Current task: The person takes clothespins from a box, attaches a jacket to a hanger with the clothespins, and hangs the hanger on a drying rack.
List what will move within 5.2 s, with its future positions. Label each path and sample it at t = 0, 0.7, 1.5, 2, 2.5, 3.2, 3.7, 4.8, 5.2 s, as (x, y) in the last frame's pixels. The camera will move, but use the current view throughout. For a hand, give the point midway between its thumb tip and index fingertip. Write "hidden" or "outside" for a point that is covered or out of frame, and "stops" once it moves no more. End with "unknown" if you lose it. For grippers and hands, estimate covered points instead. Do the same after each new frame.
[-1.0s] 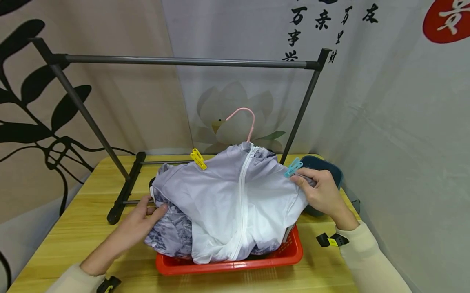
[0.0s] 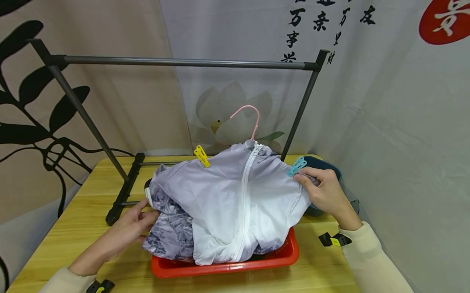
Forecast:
lavender-white jacket pinned on pink hanger: (239, 198) (241, 193) (243, 190) (243, 186) (243, 185) (242, 185) (243, 185) (242, 177) (246, 178)
red plastic basket: (225, 246) (206, 245) (174, 243) (153, 241) stops
black jacket on blue hanger: hidden hidden (151, 186) (138, 188) (131, 191) stops
left hand: (155, 204) (143, 215) (111, 213) (89, 215) (83, 211) (177, 221) (201, 232) (172, 189) (184, 189)
right hand: (289, 178) (297, 173) (301, 170) (303, 169) (302, 168) (301, 166) (300, 166) (304, 166) (305, 164)

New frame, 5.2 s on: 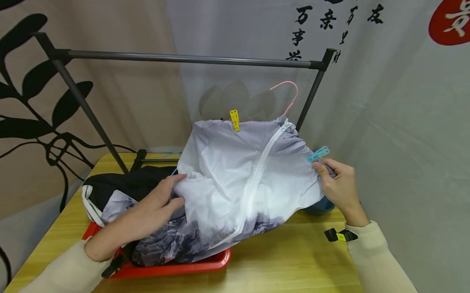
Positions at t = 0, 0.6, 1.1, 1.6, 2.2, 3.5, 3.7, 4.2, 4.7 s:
lavender-white jacket pinned on pink hanger: (248, 177) (247, 179) (248, 176) (248, 173) (252, 172) (260, 168) (263, 165) (270, 159) (278, 151)
left hand: (186, 186) (219, 226) (210, 217) (202, 203) (200, 192) (223, 164) (229, 157) (246, 143) (255, 132)

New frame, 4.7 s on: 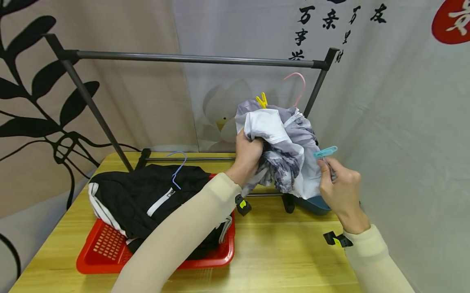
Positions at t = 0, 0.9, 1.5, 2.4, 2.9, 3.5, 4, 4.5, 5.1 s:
lavender-white jacket pinned on pink hanger: (281, 151) (279, 155) (271, 155) (268, 157) (268, 156) (267, 157) (265, 158) (258, 153) (249, 137)
left hand: (257, 131) (243, 151) (233, 152) (154, 126) (99, 106) (86, 96) (88, 98) (89, 101) (90, 103)
right hand: (314, 161) (313, 161) (304, 164) (300, 165) (301, 165) (301, 166) (298, 167) (289, 160) (286, 136)

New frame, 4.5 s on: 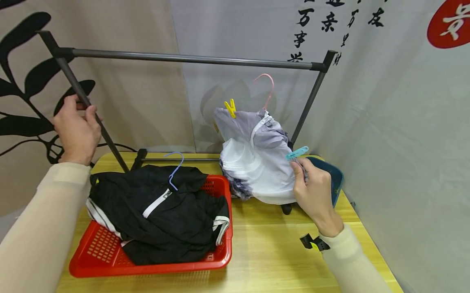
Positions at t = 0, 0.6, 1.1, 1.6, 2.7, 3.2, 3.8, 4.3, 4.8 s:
lavender-white jacket pinned on pink hanger: (256, 155) (247, 139) (245, 144) (247, 147) (252, 145) stops
left hand: (84, 100) (85, 102) (85, 102) (85, 102) (90, 115) (115, 145) (140, 185) (137, 184) (133, 166)
right hand: (288, 162) (285, 138) (280, 134) (284, 140) (286, 164) (277, 173) (264, 185) (248, 194) (235, 198)

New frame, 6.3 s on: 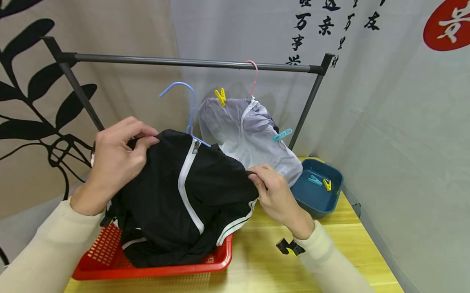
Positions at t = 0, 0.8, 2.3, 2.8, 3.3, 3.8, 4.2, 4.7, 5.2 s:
black jacket on blue hanger: (181, 191) (191, 190) (202, 194) (203, 194) (202, 196) (203, 198) stops
left hand: (153, 137) (160, 132) (155, 153) (158, 156) (156, 160) (155, 164) (153, 166) (153, 167) (152, 171)
right hand: (242, 175) (256, 170) (275, 169) (275, 168) (275, 168) (290, 164) (314, 154) (312, 161) (308, 169)

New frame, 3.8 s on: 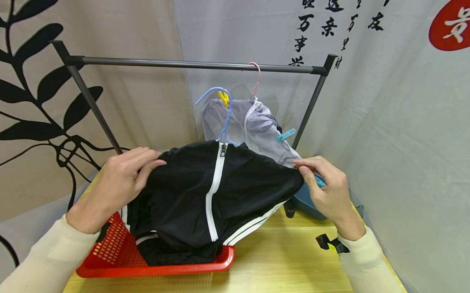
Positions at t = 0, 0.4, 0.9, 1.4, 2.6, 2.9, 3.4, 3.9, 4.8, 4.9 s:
light blue clothespin: (320, 181) (320, 181) (320, 181) (320, 181) (317, 185) (317, 183) (317, 177) (319, 173) stops
left hand: (159, 164) (158, 166) (157, 167) (156, 171) (157, 174) (157, 174) stops
right hand: (293, 165) (318, 155) (316, 162) (311, 170) (311, 184) (310, 181) (311, 176) (312, 174) stops

